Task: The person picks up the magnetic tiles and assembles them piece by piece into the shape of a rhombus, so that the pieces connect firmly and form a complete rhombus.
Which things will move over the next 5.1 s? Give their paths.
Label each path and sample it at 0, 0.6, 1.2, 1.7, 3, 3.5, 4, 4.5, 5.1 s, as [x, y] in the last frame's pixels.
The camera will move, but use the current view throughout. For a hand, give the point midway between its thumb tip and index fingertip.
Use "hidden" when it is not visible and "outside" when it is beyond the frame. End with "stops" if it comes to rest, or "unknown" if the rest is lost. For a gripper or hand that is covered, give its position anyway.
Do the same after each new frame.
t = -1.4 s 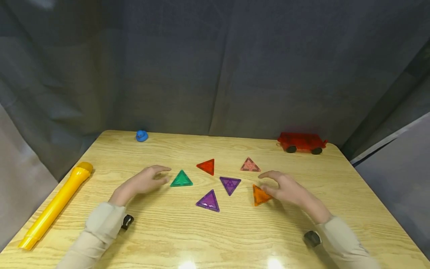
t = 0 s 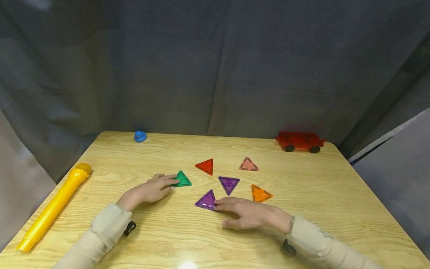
green triangular magnetic tile: [181, 180] [180, 186] [180, 188] [180, 187] [187, 197] [191, 201] stops
left hand: [184, 183] [184, 190] [187, 184] [189, 182] [197, 191] [201, 196] stops

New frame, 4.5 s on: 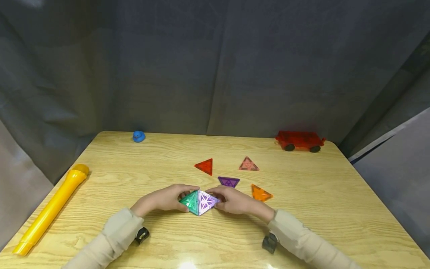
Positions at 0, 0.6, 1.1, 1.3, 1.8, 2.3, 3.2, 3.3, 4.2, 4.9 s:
green triangular magnetic tile: [191, 203] [190, 204] [190, 203] [189, 204] [189, 205] [188, 207] stops
purple triangular magnetic tile: [206, 202] [204, 204] [205, 205] [204, 205] [202, 208] [201, 210] [198, 213] stops
left hand: [202, 197] [201, 199] [200, 201] [200, 202] [199, 203] [199, 204] stops
right hand: [216, 197] [217, 201] [216, 201] [215, 202] [215, 204] [212, 207] [209, 210] [209, 210] [211, 193] [213, 179]

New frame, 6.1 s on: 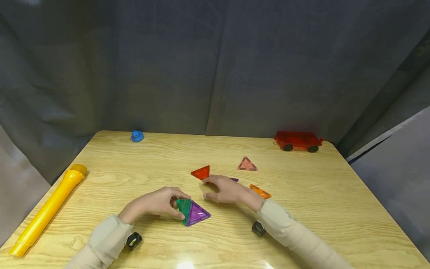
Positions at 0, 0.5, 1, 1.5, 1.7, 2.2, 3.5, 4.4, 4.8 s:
red triangular magnetic tile: [202, 173] [201, 182] [202, 186] [202, 186] [202, 186] [202, 186] [207, 193] [205, 196] [203, 195]
left hand: [195, 206] [195, 206] [195, 207] [195, 207] [195, 207] [195, 207] [196, 204] [198, 199] [200, 197]
right hand: [209, 186] [209, 197] [212, 193] [212, 183] [210, 183] [210, 184] [215, 194] [210, 194] [208, 194]

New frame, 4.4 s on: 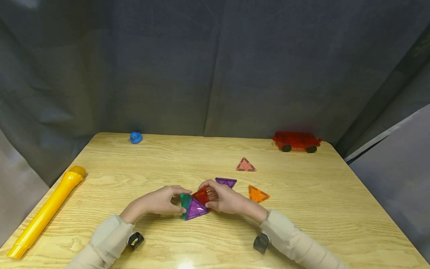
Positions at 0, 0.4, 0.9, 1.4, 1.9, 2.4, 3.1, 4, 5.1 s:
green triangular magnetic tile: [185, 203] [187, 204] [190, 204] [190, 204] [190, 204] [189, 204] [188, 203] [176, 191] [176, 188]
purple triangular magnetic tile: [196, 210] [196, 210] [197, 211] [197, 211] [198, 210] [197, 207] [195, 204] [185, 193] [184, 190]
red triangular magnetic tile: [203, 197] [201, 196] [200, 199] [201, 200] [202, 197] [198, 197] [195, 194] [184, 184] [183, 181]
left hand: [197, 200] [198, 198] [201, 200] [202, 201] [202, 200] [202, 200] [199, 196] [189, 186] [187, 184]
right hand: [209, 195] [206, 195] [203, 196] [202, 197] [206, 198] [208, 196] [211, 193] [231, 189] [231, 192]

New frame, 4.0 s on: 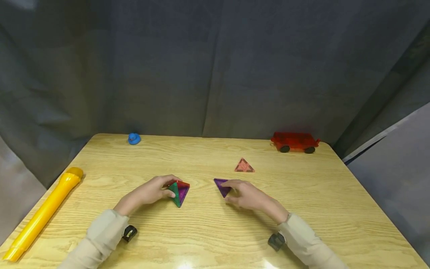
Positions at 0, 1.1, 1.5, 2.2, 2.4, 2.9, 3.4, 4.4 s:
dark purple triangular magnetic tile: [222, 186] [222, 188] [217, 197] [211, 207] stops
left hand: [187, 187] [186, 185] [186, 185] [185, 185] [186, 185] [186, 180] [204, 190] [213, 213]
right hand: [229, 189] [230, 193] [226, 201] [220, 212] [220, 212] [226, 206] [246, 199] [254, 203]

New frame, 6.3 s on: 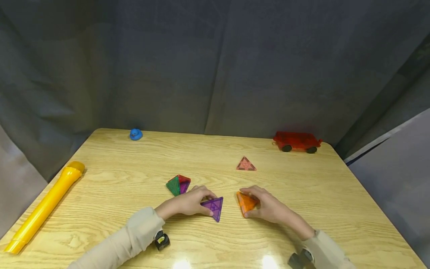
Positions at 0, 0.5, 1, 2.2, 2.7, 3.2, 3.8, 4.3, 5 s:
orange triangular magnetic tile: [245, 203] [247, 205] [237, 212] [231, 212] stops
right hand: [247, 200] [246, 203] [241, 203] [237, 205] [237, 208] [237, 207] [242, 191] [249, 175] [251, 173]

